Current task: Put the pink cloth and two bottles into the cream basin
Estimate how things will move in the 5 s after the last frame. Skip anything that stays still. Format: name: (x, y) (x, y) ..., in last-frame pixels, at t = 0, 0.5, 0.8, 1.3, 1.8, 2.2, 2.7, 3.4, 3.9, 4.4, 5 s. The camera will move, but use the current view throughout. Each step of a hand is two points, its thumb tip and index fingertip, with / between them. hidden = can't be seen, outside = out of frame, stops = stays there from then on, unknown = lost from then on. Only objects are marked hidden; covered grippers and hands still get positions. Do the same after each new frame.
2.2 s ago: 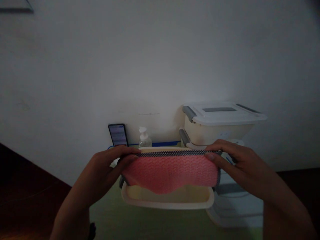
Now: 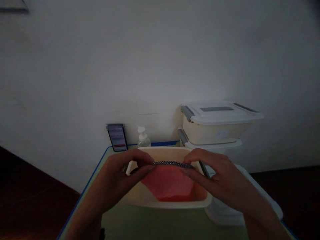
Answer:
pink cloth with checkered trim: (169, 181) (169, 186) (174, 187) (177, 184) (179, 178) (181, 175) (161, 169) (170, 160) (167, 164) (170, 184) (166, 178)
left hand: (152, 167)/(153, 167) (165, 178)/(169, 178) (167, 182)/(173, 179) (157, 171)/(162, 171) (165, 184)/(165, 153) (165, 163)/(168, 164) (144, 140)/(146, 145) (149, 156)/(150, 146) (148, 155)/(148, 153) (172, 172)/(173, 169) (160, 172)/(160, 174)
right hand: (183, 171)/(184, 170) (176, 178)/(174, 177) (184, 180)/(182, 182) (193, 172)/(191, 173) (187, 161)/(182, 161) (193, 147)/(188, 152) (180, 168)/(178, 131) (189, 154)/(185, 143) (189, 151)/(186, 147) (175, 174)/(171, 171) (177, 180)/(177, 170)

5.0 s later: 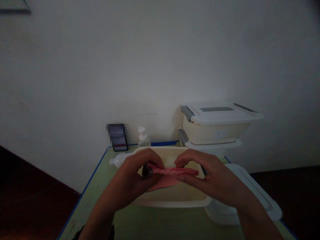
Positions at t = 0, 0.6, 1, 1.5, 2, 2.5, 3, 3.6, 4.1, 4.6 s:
pink cloth with checkered trim: (166, 177) (167, 183) (169, 177) (168, 178) (158, 173) (162, 178) (167, 182) (170, 187) (169, 178) (175, 170)
left hand: (161, 171)/(160, 174) (162, 176)/(159, 176) (156, 172)/(152, 172) (159, 177)/(155, 169) (142, 163)/(147, 164) (144, 166)/(146, 158) (152, 173)/(150, 173) (169, 184)/(173, 179) (159, 165)/(162, 166) (159, 171)/(160, 156)
right hand: (177, 179)/(177, 170) (176, 194)/(169, 180) (181, 189)/(176, 180) (184, 180)/(176, 182) (185, 176)/(183, 173) (189, 173)/(194, 177) (190, 175)/(204, 182) (178, 183)/(174, 179) (174, 184)/(172, 168) (185, 155)/(186, 150)

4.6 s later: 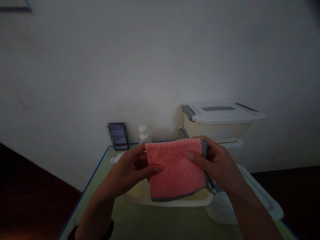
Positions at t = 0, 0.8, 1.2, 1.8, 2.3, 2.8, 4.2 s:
pink cloth with checkered trim: (177, 169) (170, 164) (170, 165) (171, 172) (171, 177) stops
left hand: (160, 169)/(161, 155) (162, 164)/(164, 151) (160, 156)/(164, 161) (160, 160)/(161, 155) (157, 154)/(156, 168) (157, 154)/(154, 167) (147, 175)/(156, 168)
right hand: (186, 154)/(187, 149) (181, 159)/(178, 161) (180, 162)/(176, 160) (185, 150)/(191, 166) (187, 148)/(191, 166) (188, 146)/(193, 167) (193, 168)/(182, 163)

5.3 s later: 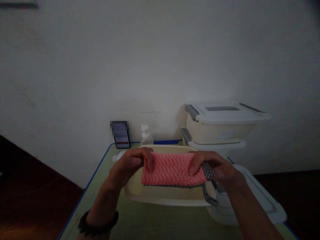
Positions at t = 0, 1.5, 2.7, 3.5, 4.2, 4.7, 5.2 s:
pink cloth with checkered trim: (175, 170) (158, 156) (145, 188) (149, 200) stops
white bottle with teal label: (121, 155) (121, 155) (121, 155) (134, 155) (135, 157) (123, 161) (121, 161)
cream basin with grey latches: (170, 181) (170, 181) (167, 184) (180, 196) stops
left hand: (144, 163)/(146, 175) (139, 150)/(143, 149) (142, 155)/(146, 150) (129, 161)/(132, 151) (122, 172)/(128, 158) (122, 145)/(118, 136) (126, 169)/(128, 152)
right hand: (209, 171)/(195, 175) (168, 146)/(169, 146) (152, 194)/(156, 195) (181, 171)/(184, 175) (177, 172)/(179, 175) (177, 172)/(179, 175) (174, 171)/(177, 174)

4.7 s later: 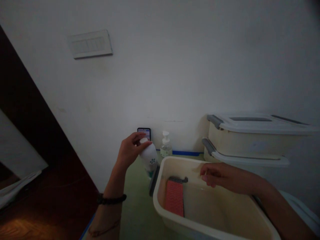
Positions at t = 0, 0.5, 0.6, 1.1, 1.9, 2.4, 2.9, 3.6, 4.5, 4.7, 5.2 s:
white bottle with teal label: (150, 159) (147, 160) (147, 157) (139, 133) (194, 172) (189, 164) (193, 166) (209, 183) (213, 179) (207, 171) (217, 180)
left hand: (152, 142)/(147, 136) (153, 166)/(153, 152) (154, 164)/(153, 156) (145, 131)/(146, 122) (158, 136)/(166, 132) (161, 134)/(166, 133) (168, 135)/(171, 135) (170, 138)/(178, 136) (167, 131)/(178, 135) (178, 134)/(184, 138) (197, 158)/(190, 137)
right hand: (202, 177)/(204, 182) (199, 176)/(202, 181) (198, 172)/(200, 177) (201, 165)/(194, 150) (215, 221)/(194, 177) (194, 196)/(189, 161) (198, 200)/(193, 166) (220, 218)/(192, 179) (224, 207)/(196, 177) (215, 199)/(200, 168) (229, 205)/(196, 173)

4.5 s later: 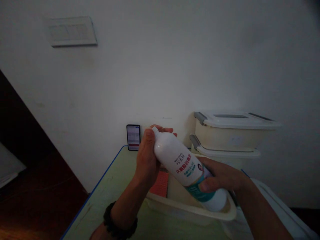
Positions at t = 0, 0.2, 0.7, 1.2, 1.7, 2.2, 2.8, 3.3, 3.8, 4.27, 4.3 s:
white bottle with teal label: (187, 169) (185, 162) (189, 170) (184, 161) (189, 159) (187, 163) (191, 170) (180, 173) (185, 165) (186, 149) (188, 148)
cream basin with grey latches: (188, 190) (188, 190) (188, 190) (188, 190) (188, 190) (188, 190) (188, 190) (188, 190) (178, 173) (174, 165) (175, 165)
left hand: (149, 126)/(161, 131) (161, 129)/(167, 133) (176, 151)/(173, 132) (184, 152)/(177, 134) (179, 163)/(166, 124) (179, 172)/(173, 141) (179, 163)/(172, 138) (167, 149)/(164, 158) (167, 147)/(165, 158) (172, 143)/(171, 144) (172, 143)/(172, 144)
right hand: (199, 194)/(179, 170) (193, 189)/(183, 161) (202, 192)/(178, 166) (180, 180)/(178, 162) (183, 176)/(186, 159) (185, 183)/(186, 163) (184, 186)/(182, 165) (181, 190)/(178, 170) (182, 183)/(175, 157) (185, 150)/(178, 145) (187, 147)/(180, 143)

